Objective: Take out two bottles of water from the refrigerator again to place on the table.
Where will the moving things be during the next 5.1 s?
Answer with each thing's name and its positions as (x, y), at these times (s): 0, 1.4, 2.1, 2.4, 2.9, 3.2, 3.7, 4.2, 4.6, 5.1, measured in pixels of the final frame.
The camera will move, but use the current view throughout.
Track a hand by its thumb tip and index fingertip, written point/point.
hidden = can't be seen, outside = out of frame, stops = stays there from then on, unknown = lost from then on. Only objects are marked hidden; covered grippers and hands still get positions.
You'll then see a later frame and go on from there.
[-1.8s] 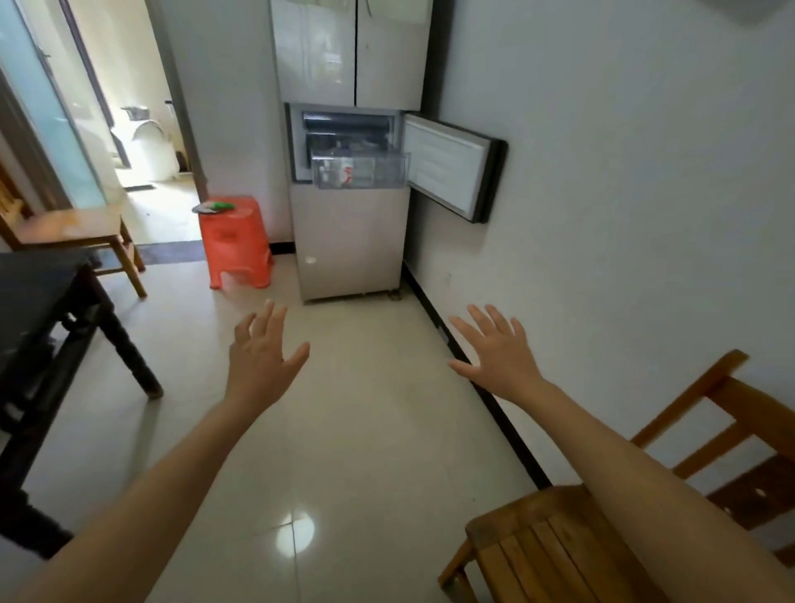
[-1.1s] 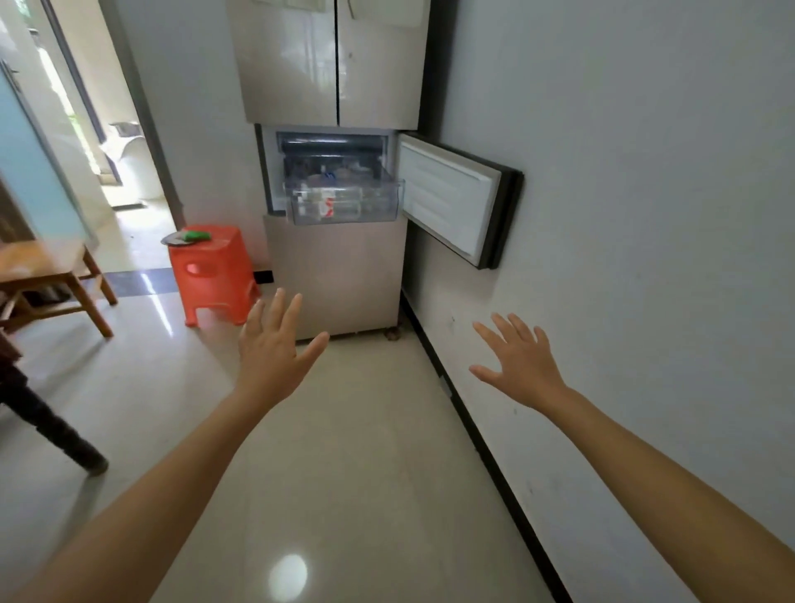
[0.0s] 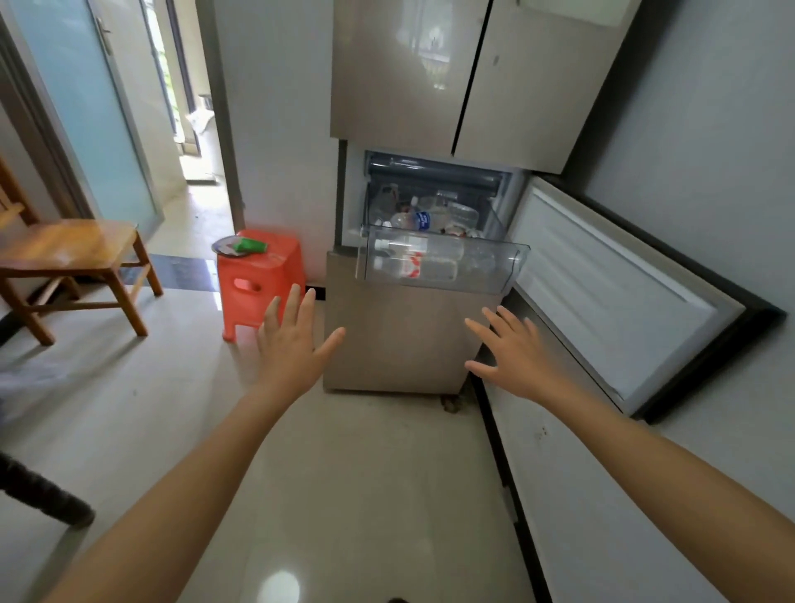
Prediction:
blue-label water bottle: (422, 220) (422, 220) (412, 231) (446, 213) (466, 223) (471, 221) (485, 216) (494, 216) (492, 218) (488, 201)
red-label water bottle: (420, 246) (420, 246) (420, 246) (430, 246) (433, 240) (443, 220) (463, 209) (458, 214) (454, 215) (453, 184)
left hand: (338, 325)/(307, 286) (390, 210)/(383, 197) (386, 228)/(380, 224) (410, 250)/(415, 240) (409, 243)/(416, 229) (422, 211)/(426, 200) (471, 195)/(465, 184) (462, 195)/(436, 190) (461, 214)/(445, 195) (462, 190)/(444, 162)
right hand: (465, 359)/(466, 313) (428, 222)/(430, 201) (422, 242)/(420, 226) (445, 223)/(448, 202) (458, 230)/(467, 218) (462, 230)/(475, 219) (470, 218)/(489, 216) (478, 219)/(497, 217) (478, 218)/(497, 216) (474, 205)/(488, 193)

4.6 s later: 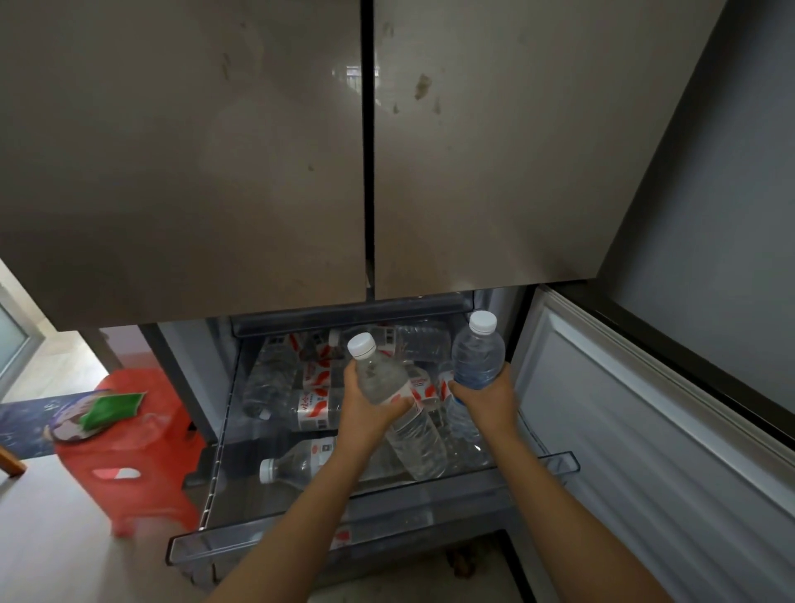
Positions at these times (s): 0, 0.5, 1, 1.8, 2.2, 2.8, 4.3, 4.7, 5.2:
blue-label water bottle: (475, 370) (463, 364) (196, 377) outside hidden hidden hidden hidden hidden
red-label water bottle: (397, 408) (372, 397) outside hidden hidden hidden hidden hidden hidden
left hand: (411, 401)/(373, 356) (397, 401)/(343, 331) outside unknown
right hand: (448, 381)/(483, 362) (434, 382)/(457, 346) (187, 431)/(168, 353) outside unknown

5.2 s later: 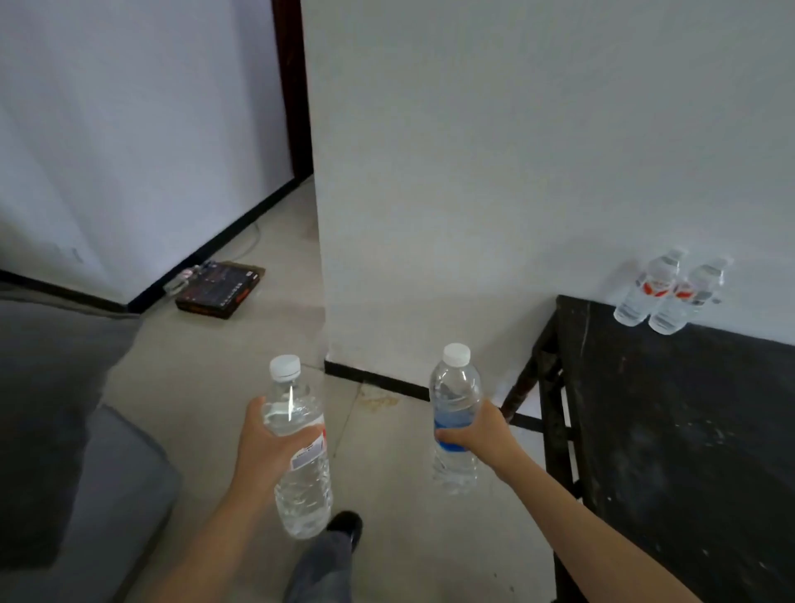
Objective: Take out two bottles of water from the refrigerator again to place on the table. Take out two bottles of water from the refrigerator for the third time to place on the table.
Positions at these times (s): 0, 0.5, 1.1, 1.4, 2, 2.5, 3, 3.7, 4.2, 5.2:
blue-label water bottle: (456, 416) (533, 343) (682, 372) (736, 367) outside outside (794, 319) (784, 317) stops
red-label water bottle: (297, 448) (404, 292) (556, 292) (613, 299) (759, 309) (751, 299) (744, 300) (733, 307) stops
left hand: (329, 425)/(289, 401) (424, 280)/(409, 275) (578, 292)/(571, 269) (640, 301)/(632, 284) (769, 323)/(768, 296) (771, 306)/(757, 292) (764, 305)/(747, 293) (759, 332)/(727, 297) (754, 332)/(743, 302) (674, 348)/(717, 332)
right hand: (433, 435)/(450, 399) (510, 350)/(542, 338) (653, 370)/(691, 370) (705, 365)/(748, 368) (783, 376)/outside (792, 338)/outside (763, 318)/outside (776, 340)/outside outside (701, 468)/(794, 499)

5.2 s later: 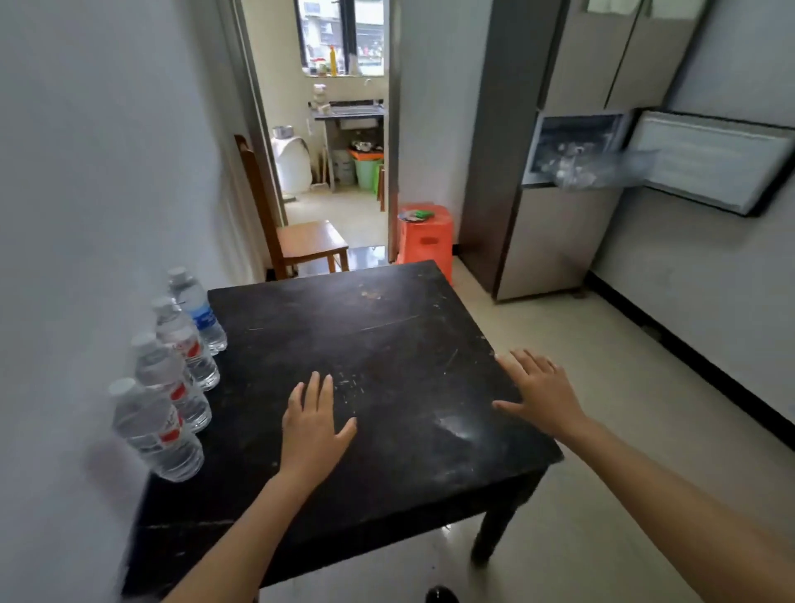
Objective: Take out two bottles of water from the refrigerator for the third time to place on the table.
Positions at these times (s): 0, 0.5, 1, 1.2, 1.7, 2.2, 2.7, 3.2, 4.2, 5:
left hand: (353, 410)/(323, 369) (524, 495)/(494, 422) outside outside outside outside outside outside outside (692, 211)/(674, 196)
right hand: (491, 402)/(496, 353) outside unknown

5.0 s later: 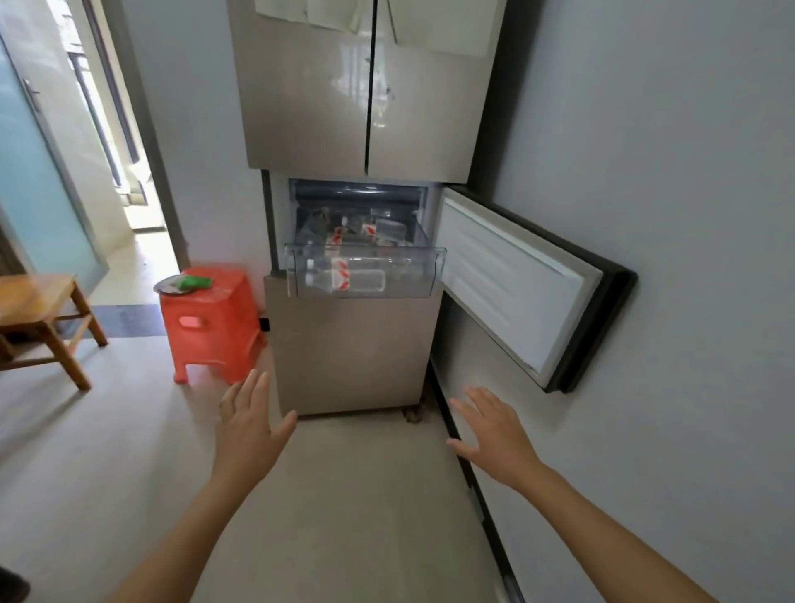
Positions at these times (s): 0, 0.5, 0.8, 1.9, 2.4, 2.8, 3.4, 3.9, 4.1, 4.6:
red-label water bottle: hidden (346, 266) (346, 266) (346, 266) (343, 270) (351, 251) (374, 237) stops
red-label water bottle: (348, 276) (348, 276) (348, 276) (348, 276) (348, 276) (348, 276) (348, 276) (351, 272) (354, 258) (336, 221)
left hand: (289, 427)/(263, 386) (347, 337)/(330, 312) (375, 288)/(353, 271) (321, 244)/(317, 252) (320, 244)/(316, 251) (320, 231)/(315, 242) (320, 272)/(316, 278) (320, 277)/(310, 281) (321, 259)/(319, 261) (347, 221)/(334, 225)
right hand: (447, 433)/(451, 387) (450, 348)/(456, 341) (451, 292)/(455, 274) (363, 243)/(364, 243) (335, 271)/(325, 257) (340, 252)/(329, 231) (367, 238)/(374, 221) (372, 239)/(380, 226) stops

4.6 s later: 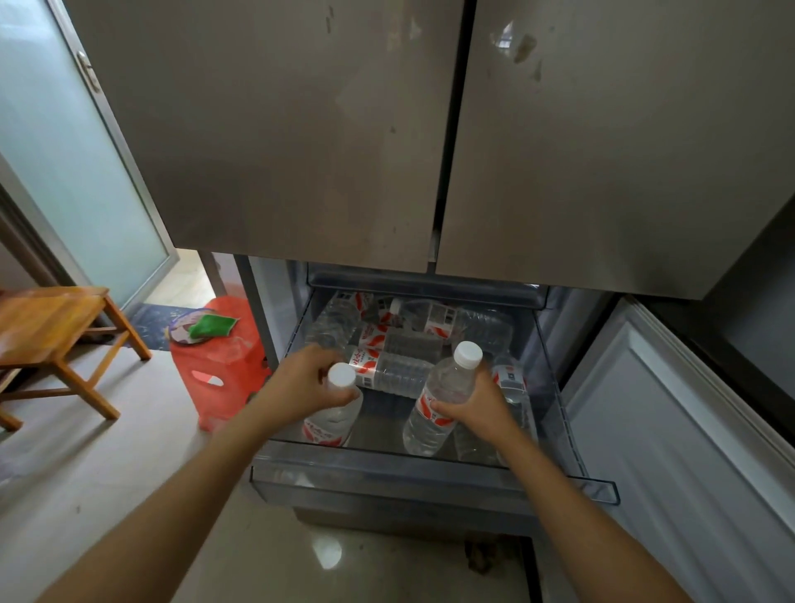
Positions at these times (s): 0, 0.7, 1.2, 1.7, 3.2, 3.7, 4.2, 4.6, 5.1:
red-label water bottle: (442, 400) (439, 400) (402, 329) (136, 378) hidden hidden hidden hidden hidden
red-label water bottle: (332, 410) (318, 401) (209, 337) outside hidden hidden hidden hidden hidden
left hand: (366, 392)/(344, 379) (344, 407)/(303, 358) (229, 314)/(128, 268) outside unknown
right hand: (427, 403)/(451, 362) (423, 404)/(448, 358) (376, 341)/(401, 267) (107, 408)/(82, 321) unknown

